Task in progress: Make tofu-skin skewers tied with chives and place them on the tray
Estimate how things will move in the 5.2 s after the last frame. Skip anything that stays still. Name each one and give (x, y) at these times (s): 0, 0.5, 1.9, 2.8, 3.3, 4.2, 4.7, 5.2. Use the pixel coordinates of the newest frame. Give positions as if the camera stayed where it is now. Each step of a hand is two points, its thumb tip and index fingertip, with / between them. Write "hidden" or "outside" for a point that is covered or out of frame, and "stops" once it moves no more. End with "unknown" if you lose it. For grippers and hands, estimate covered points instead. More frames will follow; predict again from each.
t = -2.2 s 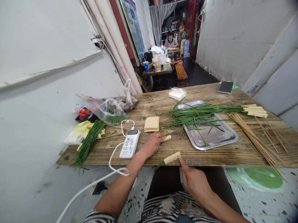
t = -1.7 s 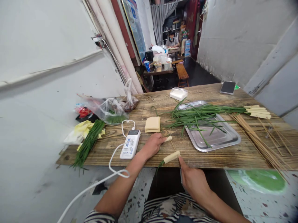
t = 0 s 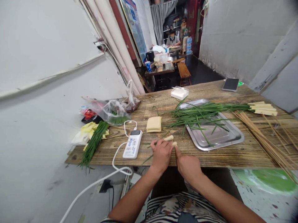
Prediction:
tofu-skin chive roll: (174, 144) (173, 141) (180, 138) (211, 135) stops
tofu-skin chive roll: (168, 138) (168, 138) (178, 136) (208, 132) stops
bamboo skewer: (176, 151) (175, 146) (187, 147) (227, 148) stops
left hand: (173, 146)/(174, 145) (172, 143)/(172, 142) (178, 142)/(178, 139) (155, 123)/(156, 120) (150, 127)/(151, 124) (146, 126)/(150, 123) (147, 127)/(150, 123) (150, 126)/(152, 123)
right hand: (180, 158)/(177, 147) (180, 156)/(177, 147) (195, 157)/(191, 150) (192, 140)/(188, 140) (154, 126)/(154, 127) (155, 126)/(154, 126) (153, 127)/(156, 128) (155, 122)/(155, 124)

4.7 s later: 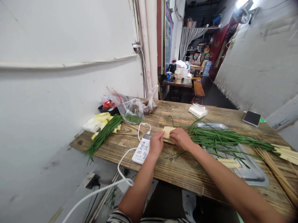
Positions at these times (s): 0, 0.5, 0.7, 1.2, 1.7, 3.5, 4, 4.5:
square tofu-skin sheet: (168, 131) (168, 130) (170, 132) (185, 149) (185, 159) (186, 162) (194, 167) (194, 178)
left hand: (162, 135)/(166, 132) (166, 136)/(169, 133) (166, 131)/(170, 132) (179, 141)/(182, 142) (180, 170)/(182, 169) (181, 177)/(188, 162) (189, 168)/(196, 157) (211, 163)/(217, 159)
right hand: (169, 137)/(170, 139) (172, 133)/(171, 135) (173, 132)/(171, 131) (190, 142)/(188, 145) (190, 171)/(190, 173) (238, 142)/(235, 141) (251, 139)/(247, 140) (254, 137)/(247, 138)

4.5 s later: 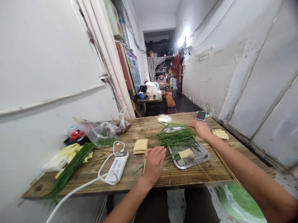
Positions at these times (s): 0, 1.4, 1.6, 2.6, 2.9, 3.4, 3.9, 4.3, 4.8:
small bunch of chives: hidden (174, 148) (174, 147) (171, 150) (170, 153) (169, 154) (165, 155) (162, 157) (149, 163)
left hand: (164, 154)/(168, 150) (173, 150)/(175, 154) (172, 148)/(175, 151) (171, 145)/(170, 153) (173, 152)/(168, 158) (171, 153)/(168, 159) (164, 150)/(165, 159) (164, 150)/(161, 158) (152, 160)/(148, 166)
right hand: (190, 127)/(189, 130) (178, 150)/(178, 151) (178, 147)/(178, 150) (174, 143)/(173, 141) (171, 152)/(174, 155) (173, 155)/(175, 159) (168, 154)/(171, 162) (162, 156)/(161, 162) (152, 163)/(149, 162)

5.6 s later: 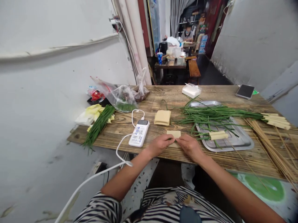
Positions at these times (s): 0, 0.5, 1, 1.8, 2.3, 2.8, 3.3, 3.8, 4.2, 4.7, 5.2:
small bunch of chives: (175, 141) (174, 143) (174, 143) (175, 142) (176, 143) (176, 144) (176, 145) hidden hidden hidden (176, 147)
left hand: (172, 143)/(176, 142) (173, 143)/(175, 144) (173, 146)/(175, 144) (173, 144)/(176, 144) (173, 144)/(175, 144) (174, 144)/(176, 145) (173, 144)/(174, 147) (171, 142)/(174, 142) (176, 149)/(178, 144) (175, 146)/(176, 146) (175, 147)/(176, 149)
right hand: (178, 142)/(175, 143) (177, 145)/(176, 146) (177, 146)/(176, 146) (178, 143)/(176, 144) (181, 143)/(178, 146) (179, 146)/(180, 148) (180, 145)/(179, 149) (180, 144)/(180, 147) (180, 144)/(180, 147) (180, 144)/(180, 148) (177, 149)/(175, 148)

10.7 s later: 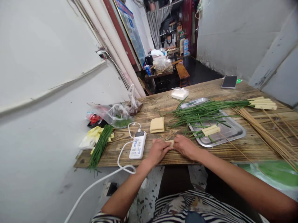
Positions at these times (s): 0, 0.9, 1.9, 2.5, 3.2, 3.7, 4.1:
left hand: (172, 148)/(173, 147) (170, 146)/(171, 146) (172, 150)/(174, 148) (174, 153)/(176, 153) (175, 153)/(177, 154) (171, 154)/(173, 154) (171, 154)/(173, 152)
right hand: (172, 147)/(178, 151) (174, 147)/(176, 149) (178, 143)/(172, 140) (177, 149)/(173, 148) (177, 154)/(177, 154) (177, 151)/(181, 157) (177, 151)/(180, 155)

